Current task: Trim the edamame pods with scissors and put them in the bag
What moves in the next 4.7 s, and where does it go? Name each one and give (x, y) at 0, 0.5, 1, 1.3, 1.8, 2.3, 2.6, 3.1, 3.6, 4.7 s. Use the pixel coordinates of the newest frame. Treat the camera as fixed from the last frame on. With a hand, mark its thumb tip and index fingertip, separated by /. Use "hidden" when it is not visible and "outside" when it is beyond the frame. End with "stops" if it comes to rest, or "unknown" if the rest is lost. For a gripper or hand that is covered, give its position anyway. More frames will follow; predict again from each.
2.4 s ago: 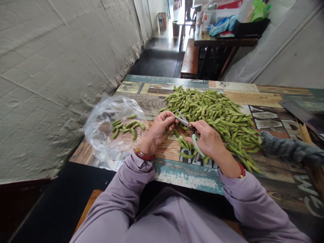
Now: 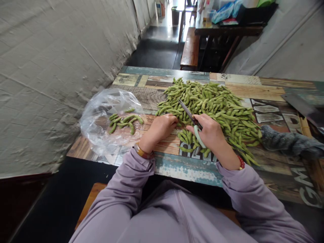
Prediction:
scissors with pale green handles: (193, 119) (193, 119) (193, 118) (193, 119) (193, 118) (192, 118) (193, 119) (191, 120) (190, 121) (187, 125)
left hand: (176, 125)/(178, 127) (174, 123)/(177, 124) (176, 123)/(177, 125) (175, 116)/(173, 119) (169, 117)/(169, 117) (173, 121)/(174, 121) (173, 116)/(173, 118) (173, 110)/(172, 109) (183, 116)/(180, 119) (181, 120)/(181, 122)
right hand: (189, 125)/(189, 118) (189, 125)/(190, 117) (188, 125)/(190, 118) (188, 125)/(190, 118) (188, 125)/(190, 118) (188, 126)/(189, 119) (189, 125)/(190, 118) (187, 128)/(188, 118) (187, 129)/(187, 120) (186, 133)/(186, 125)

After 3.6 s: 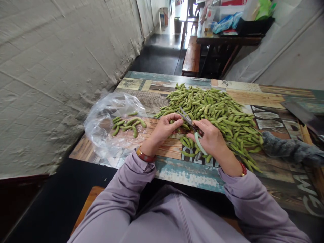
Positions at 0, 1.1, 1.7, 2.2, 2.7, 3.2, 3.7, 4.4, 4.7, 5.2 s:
scissors with pale green handles: (193, 126) (190, 129) (190, 128) (191, 126) (191, 126) (198, 123) (201, 120) (197, 122) stops
handful of green edamame pods: (173, 122) (171, 126) (172, 126) (174, 126) (173, 128) (167, 124) (131, 121) (134, 127) stops
left hand: (187, 121)/(183, 123) (185, 125)/(184, 126) (185, 124)/(180, 127) (183, 119)/(179, 120) (185, 121)/(180, 122) (172, 112)/(167, 118) (135, 119)/(135, 117) (175, 120)/(177, 119) (176, 128)/(179, 127) (183, 120)/(180, 119)
right hand: (190, 133)/(190, 124) (189, 137)/(189, 129) (188, 136)/(189, 127) (188, 136)/(189, 125) (189, 134)/(189, 127) (193, 129)/(194, 122) (195, 128)/(198, 120) (194, 127)/(195, 121) stops

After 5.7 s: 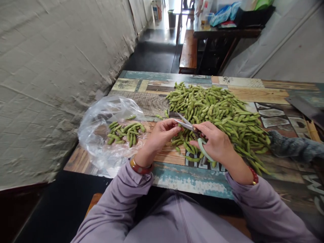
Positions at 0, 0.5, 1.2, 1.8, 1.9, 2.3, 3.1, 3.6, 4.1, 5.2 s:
scissors with pale green handles: (193, 129) (193, 131) (190, 132) (196, 125) (196, 126) (196, 126) (195, 129) (199, 127) (198, 127) (196, 126)
handful of green edamame pods: (175, 127) (174, 129) (176, 131) (171, 122) (172, 122) (172, 123) (174, 126) (168, 127) (180, 129) (163, 120)
left hand: (184, 128)/(183, 127) (188, 130)/(188, 131) (185, 131)/(184, 133) (177, 122)/(173, 122) (174, 120)/(170, 121) (174, 120)/(171, 120) (178, 122)/(174, 124) (168, 113)/(166, 121) (184, 129)/(184, 130) (170, 119)/(170, 117)

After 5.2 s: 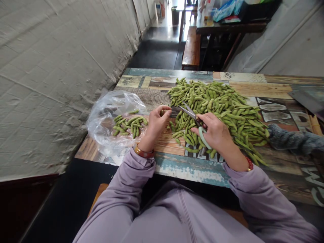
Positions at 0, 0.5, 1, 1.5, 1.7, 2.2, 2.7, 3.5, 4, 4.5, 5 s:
handful of green edamame pods: (164, 113) (168, 113) (172, 113) (176, 116) (176, 117) (176, 120) (176, 119) (176, 118) (175, 116) (162, 108) (168, 117)
left hand: (171, 112)/(170, 110) (180, 114)/(181, 114) (179, 110)/(177, 114) (185, 114)/(183, 117) (187, 117)/(186, 119) (189, 120)/(190, 122) (188, 120)/(187, 122) (187, 115)/(185, 120) (182, 112)/(178, 116) (162, 106)/(163, 105) (172, 114)/(172, 113)
right hand: (193, 128)/(194, 118) (193, 129)/(193, 119) (194, 126)/(195, 117) (193, 128)/(192, 118) (191, 130)/(191, 120) (190, 132)/(190, 122) (191, 132)/(191, 124) (190, 131)/(191, 119) (193, 128)/(193, 121) (194, 126)/(194, 118) (194, 127)/(194, 118)

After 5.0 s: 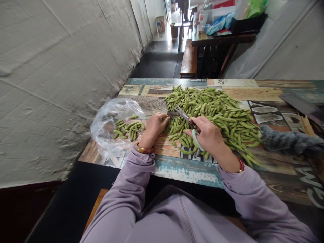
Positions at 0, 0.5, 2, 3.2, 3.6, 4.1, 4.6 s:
handful of green edamame pods: (165, 121) (166, 120) (168, 122) (164, 123) (167, 124) (159, 119) (130, 127)
left hand: (169, 118)/(169, 118) (168, 121)/(169, 121) (180, 123)/(180, 123) (174, 118)/(170, 118) (177, 120)/(174, 122) (162, 110)/(160, 115) (157, 112)/(158, 113)

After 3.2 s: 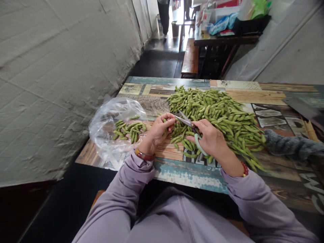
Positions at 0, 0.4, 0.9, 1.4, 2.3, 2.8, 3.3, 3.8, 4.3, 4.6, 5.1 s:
handful of green edamame pods: (167, 125) (170, 126) (162, 120) (131, 128) stops
handful of green edamame pods: hidden hidden hidden hidden hidden (166, 122) (167, 116) (172, 119) (169, 121) stops
left hand: (178, 120)/(174, 120) (182, 123)/(177, 124) (166, 111)/(163, 116) (160, 113)/(160, 114) (171, 131)/(170, 130) (176, 124)/(172, 125) (172, 118)/(170, 119) (178, 121)/(177, 122) (178, 121)/(174, 122) stops

